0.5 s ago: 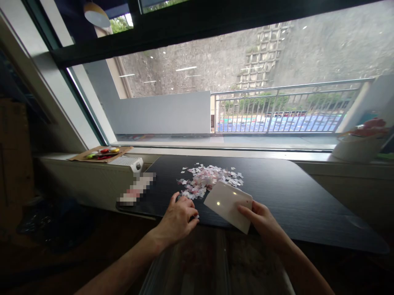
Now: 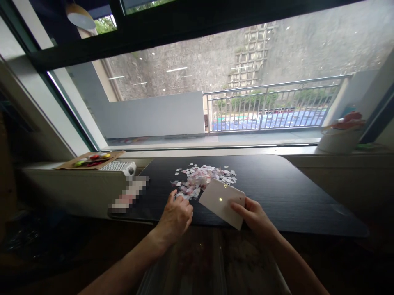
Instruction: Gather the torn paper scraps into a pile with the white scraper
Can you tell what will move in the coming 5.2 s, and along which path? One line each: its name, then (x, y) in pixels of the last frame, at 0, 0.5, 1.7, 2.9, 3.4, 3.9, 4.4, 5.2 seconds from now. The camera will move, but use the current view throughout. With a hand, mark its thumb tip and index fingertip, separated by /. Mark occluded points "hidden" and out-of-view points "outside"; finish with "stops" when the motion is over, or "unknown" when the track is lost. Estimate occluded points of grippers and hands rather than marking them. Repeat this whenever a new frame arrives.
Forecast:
white plastic scraper: (223, 203) (223, 203) (229, 193) (211, 209) (211, 189) (210, 198) (221, 201) (211, 212)
left hand: (190, 212)/(191, 216) (190, 210)/(191, 216) (198, 212)/(197, 213) (166, 196)/(171, 194) stops
right hand: (230, 202)/(226, 200) (230, 202)/(227, 201) (235, 194)/(232, 194) (217, 207)/(216, 207) (215, 193)/(213, 192) (218, 199)/(212, 199) (228, 203)/(226, 203) (217, 210)/(215, 209)

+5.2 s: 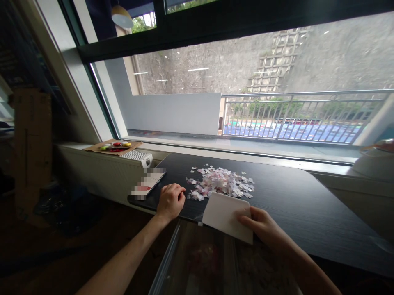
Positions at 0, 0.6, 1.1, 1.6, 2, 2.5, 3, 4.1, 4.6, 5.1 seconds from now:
white plastic scraper: (228, 216) (253, 210) (278, 213) (287, 234) (224, 212) (223, 218) (219, 217) (220, 223) stops
small square paper scrap: (221, 210) (225, 211) (252, 229) hidden hidden hidden hidden hidden hidden hidden
left hand: (182, 193)/(186, 192) (181, 193)/(185, 192) (181, 192)/(184, 192) (181, 192)/(184, 192) (181, 192)/(185, 192) (184, 192)/(188, 192) (208, 219)/(206, 225) (211, 223)/(213, 227) (205, 231)/(210, 230) (209, 226)/(211, 226)
right hand: (236, 216)/(231, 214) (262, 213)/(259, 213) (292, 216)/(286, 216) (301, 233)/(291, 229) (233, 213)/(233, 215) (232, 218)/(229, 223) (234, 219)/(228, 225) (242, 232)/(233, 238) (243, 243)/(235, 251) (243, 234)/(233, 241)

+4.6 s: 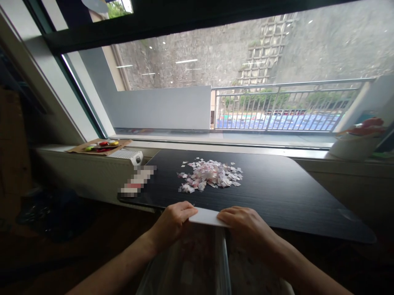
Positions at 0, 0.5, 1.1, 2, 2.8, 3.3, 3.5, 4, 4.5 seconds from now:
white plastic scraper: (207, 217) (209, 216) (209, 223) (203, 220) (184, 222) (189, 219) (218, 224) (224, 208) (222, 219)
left hand: (195, 222)/(201, 221) (198, 218)/(202, 217) (197, 223)/(201, 221) (195, 225)/(197, 225) (181, 227)/(183, 233) (184, 226)/(180, 238) (206, 225)/(200, 237) (214, 213)/(215, 214) (198, 195)/(196, 199)
right hand: (231, 229)/(224, 237) (231, 222)/(223, 229) (231, 224)/(224, 231) (227, 220)/(218, 229) (207, 209)/(205, 218) (208, 208)/(207, 217) (239, 220)/(237, 229) (228, 214)/(221, 208) (228, 224)/(220, 218)

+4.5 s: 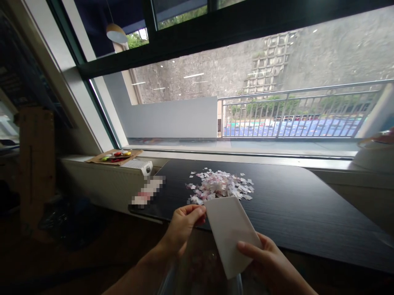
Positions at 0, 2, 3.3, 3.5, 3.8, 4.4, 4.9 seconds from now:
white plastic scraper: (233, 234) (198, 234) (200, 218) (199, 220) (203, 227) (202, 222) (200, 214)
left hand: (207, 207)/(205, 211) (177, 204)/(180, 207) stops
right hand: (239, 241)/(231, 233) (214, 221)/(209, 236) (213, 215)/(208, 222) (211, 216)/(209, 222) (215, 225)/(214, 232) (214, 218)/(211, 224) (210, 211)/(209, 216)

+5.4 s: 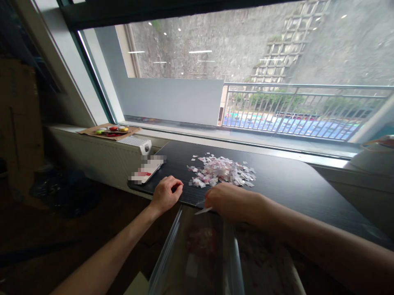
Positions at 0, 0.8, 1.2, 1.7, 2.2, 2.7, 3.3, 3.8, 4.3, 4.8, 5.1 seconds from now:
white plastic scraper: (206, 211) (271, 225) (259, 227) (244, 207) (236, 182) (240, 185) (247, 196) (252, 202) (239, 206) (233, 206) (242, 205)
left hand: (180, 185)/(182, 188) (179, 184)/(182, 187) (235, 204)/(235, 211) (234, 196)/(226, 201) (188, 178)/(191, 175) (189, 181)/(192, 179) stops
right hand: (219, 207)/(217, 215) (276, 230)/(277, 238) (250, 211)/(237, 200) (254, 212)/(245, 204) (242, 186)/(240, 189) (250, 189)/(245, 190) (252, 196)/(250, 194) (255, 203)/(254, 201) (245, 207)/(244, 203) (242, 205)/(239, 202) (248, 205)/(246, 202)

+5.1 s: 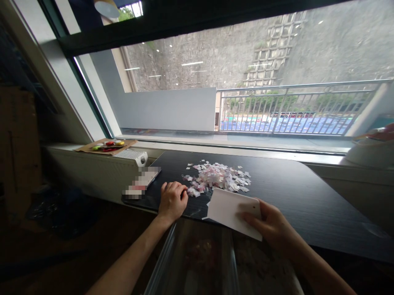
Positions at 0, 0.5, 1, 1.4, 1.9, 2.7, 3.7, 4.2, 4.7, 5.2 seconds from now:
white plastic scraper: (235, 213) (281, 213) (273, 206) (284, 222) (287, 227) (246, 197) (240, 204) (232, 205) (226, 209) (250, 204)
left hand: (185, 192)/(187, 191) (185, 191)/(187, 191) (184, 191)/(186, 190) (184, 191)/(186, 190) (189, 195)/(191, 194) (202, 210)/(209, 207) (177, 206)/(182, 202) (180, 206)/(185, 203) (182, 206)/(187, 203) (188, 208)/(193, 206)
right hand: (241, 213)/(240, 209) (286, 215)/(281, 209) (280, 208)/(278, 204) (294, 221)/(288, 216) (297, 228)/(293, 224) (251, 199)/(252, 198) (244, 206)/(244, 204) (238, 205)/(237, 201) (232, 211)/(229, 205) (255, 205)/(255, 204)

